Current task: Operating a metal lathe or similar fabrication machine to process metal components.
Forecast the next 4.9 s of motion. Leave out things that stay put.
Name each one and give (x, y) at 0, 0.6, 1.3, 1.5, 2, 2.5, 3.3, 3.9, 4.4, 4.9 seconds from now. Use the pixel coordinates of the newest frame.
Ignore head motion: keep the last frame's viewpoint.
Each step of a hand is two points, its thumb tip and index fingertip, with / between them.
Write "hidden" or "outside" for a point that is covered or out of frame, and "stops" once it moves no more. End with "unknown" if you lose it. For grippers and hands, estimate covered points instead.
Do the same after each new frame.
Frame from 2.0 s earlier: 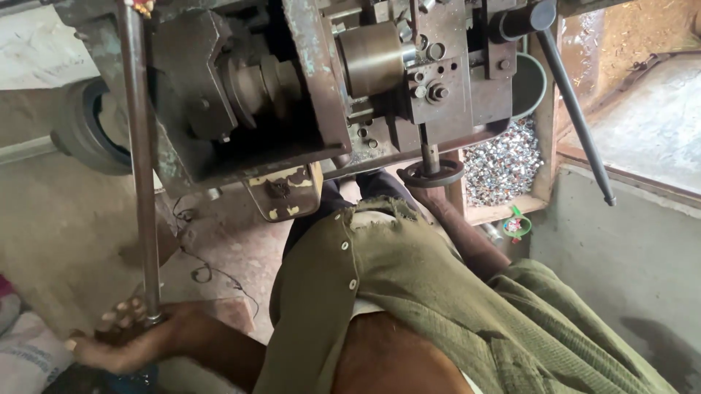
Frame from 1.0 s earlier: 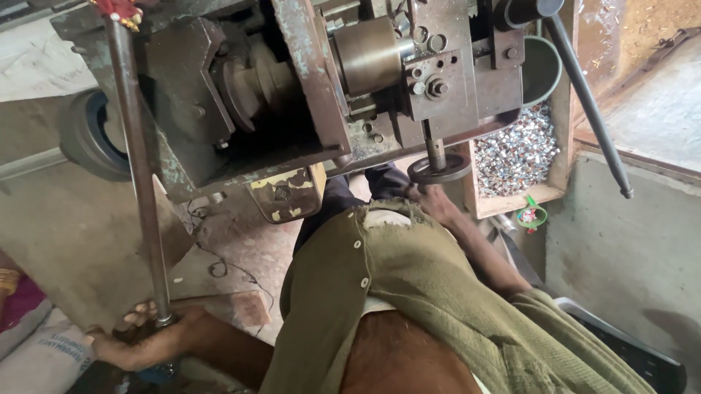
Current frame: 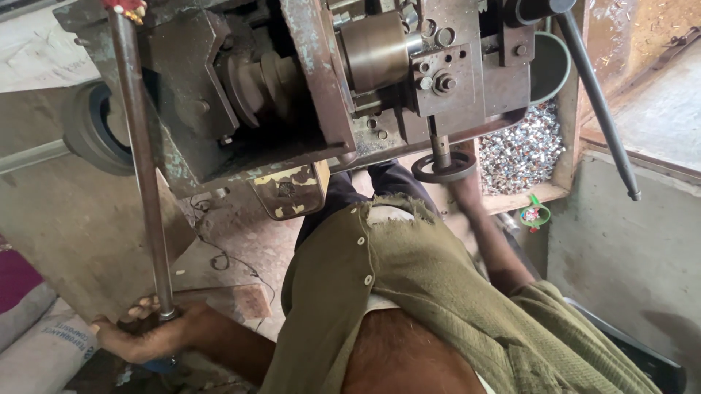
left hand: (133, 322)/(100, 326) (132, 321)/(103, 324) (146, 305)/(106, 329) (152, 304)/(105, 329) (142, 306)/(105, 329) (136, 323)/(101, 332) (157, 304)/(125, 324) (135, 311)/(96, 335) stops
right hand: (445, 168)/(440, 161) (471, 170)/(446, 178) (501, 168)/(466, 187) (502, 165)/(466, 185) (506, 160)/(472, 181) (428, 166)/(425, 178) (434, 169)/(431, 168) (413, 189)/(415, 186) (488, 168)/(463, 189) (497, 162)/(470, 185)

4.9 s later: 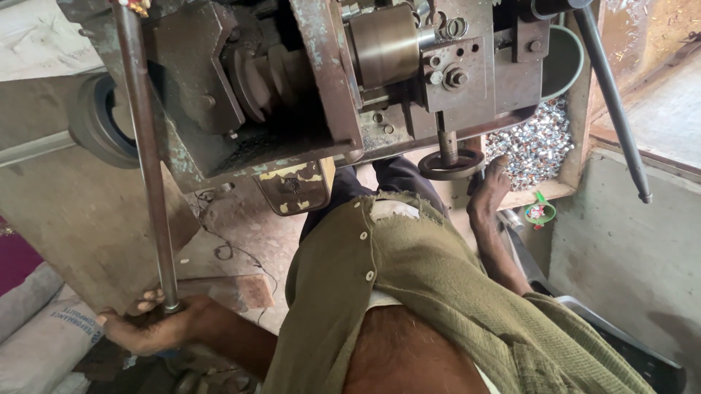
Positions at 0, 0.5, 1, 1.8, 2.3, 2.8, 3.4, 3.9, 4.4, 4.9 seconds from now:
left hand: (143, 301)/(111, 320) (147, 293)/(108, 316) (153, 295)/(118, 320) (147, 296)/(105, 322) (142, 298)/(106, 320) (146, 295)/(110, 318) (158, 288)/(112, 317) (145, 297)/(106, 320) stops
right hand: (509, 159)/(480, 182) (427, 168)/(426, 171) (431, 170)/(430, 169) (429, 183)/(426, 184) (501, 164)/(471, 187) (496, 162)/(472, 184) (440, 180)/(434, 185) (428, 188)/(424, 175) (446, 176)/(437, 182) (501, 163)/(473, 184)

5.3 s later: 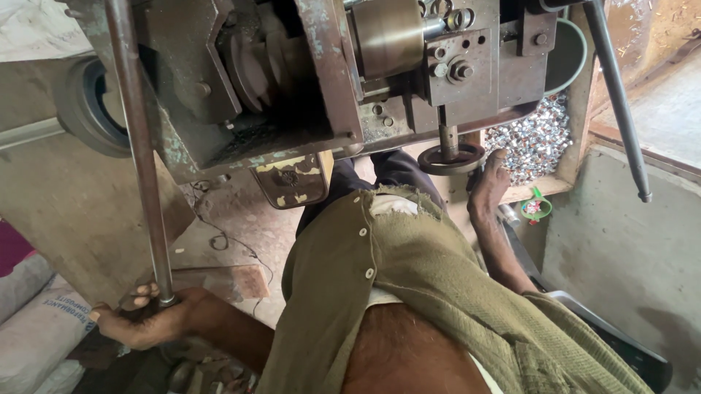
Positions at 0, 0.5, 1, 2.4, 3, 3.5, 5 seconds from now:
left hand: (136, 300)/(101, 317) (140, 286)/(103, 310) (151, 286)/(113, 313) (144, 290)/(102, 314) (151, 286)/(104, 312) (160, 284)/(124, 311) (137, 299)/(103, 312)
right hand: (506, 154)/(475, 176) (458, 160)/(456, 165) (442, 163)/(440, 158) (512, 161)/(481, 180) (444, 165)/(442, 169) (439, 157)/(437, 154) (507, 154)/(478, 177)

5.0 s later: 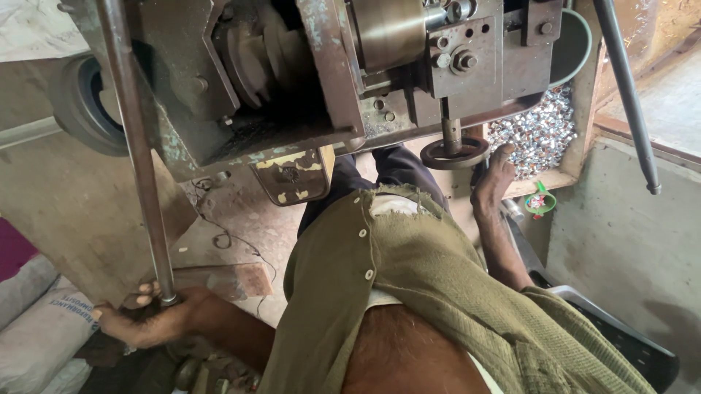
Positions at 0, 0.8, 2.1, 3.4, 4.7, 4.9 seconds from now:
left hand: (140, 298)/(106, 310) (144, 288)/(114, 311) (146, 292)/(104, 312) (159, 288)/(121, 312) (122, 314)/(98, 308) (114, 329)/(96, 308)
right hand: (512, 147)/(482, 171) (440, 171)/(434, 176) (502, 149)/(472, 165) (443, 159)/(437, 152) (505, 150)/(479, 174) (510, 147)/(483, 173)

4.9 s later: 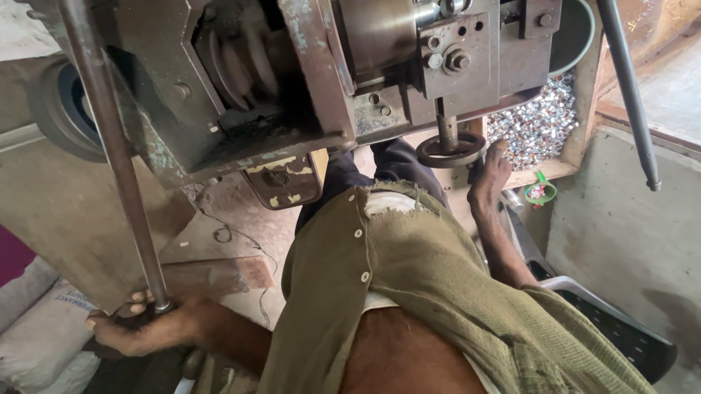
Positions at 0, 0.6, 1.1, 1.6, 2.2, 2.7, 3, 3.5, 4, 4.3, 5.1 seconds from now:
long steel lever: (117, 147) (117, 145) (133, 150) (116, 152) (115, 151) (117, 153) (122, 150) (126, 152) (120, 156) stops
left hand: (110, 337)/(91, 316) (131, 304)/(97, 321) (160, 293)/(121, 317) (132, 299)/(96, 323) (128, 310)/(95, 321) (129, 302)/(90, 323) (135, 296)/(97, 318) (146, 295)/(109, 318) (132, 295)/(98, 318) (128, 300)/(93, 320) (120, 316)/(90, 322)
right hand: (507, 142)/(480, 169) (443, 149)/(443, 149) (445, 151)/(439, 152) (445, 152)/(444, 143) (502, 147)/(471, 160) (507, 140)/(475, 166) (422, 153)/(428, 151) (425, 161)/(428, 160) (450, 170)/(448, 158) (428, 171)/(426, 168) (511, 145)/(485, 171)

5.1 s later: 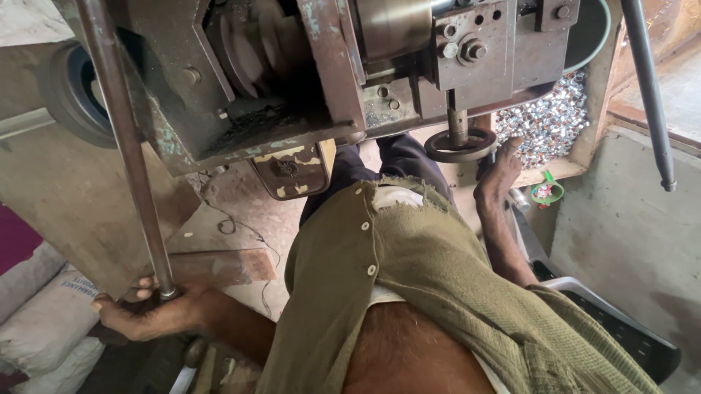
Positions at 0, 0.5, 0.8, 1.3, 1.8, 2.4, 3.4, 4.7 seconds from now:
left hand: (126, 301)/(96, 306) (145, 281)/(108, 305) (139, 297)/(111, 302) (147, 279)/(110, 306) (141, 283)/(105, 308) (140, 282)/(101, 306) (145, 282)/(107, 304) (143, 288)/(106, 312)
right hand: (524, 142)/(495, 168) (424, 150)/(430, 154) (473, 167)/(462, 162) (433, 159)/(434, 156) (440, 165)/(435, 164) (522, 143)/(488, 163) (464, 165)/(456, 163) (506, 146)/(473, 153)

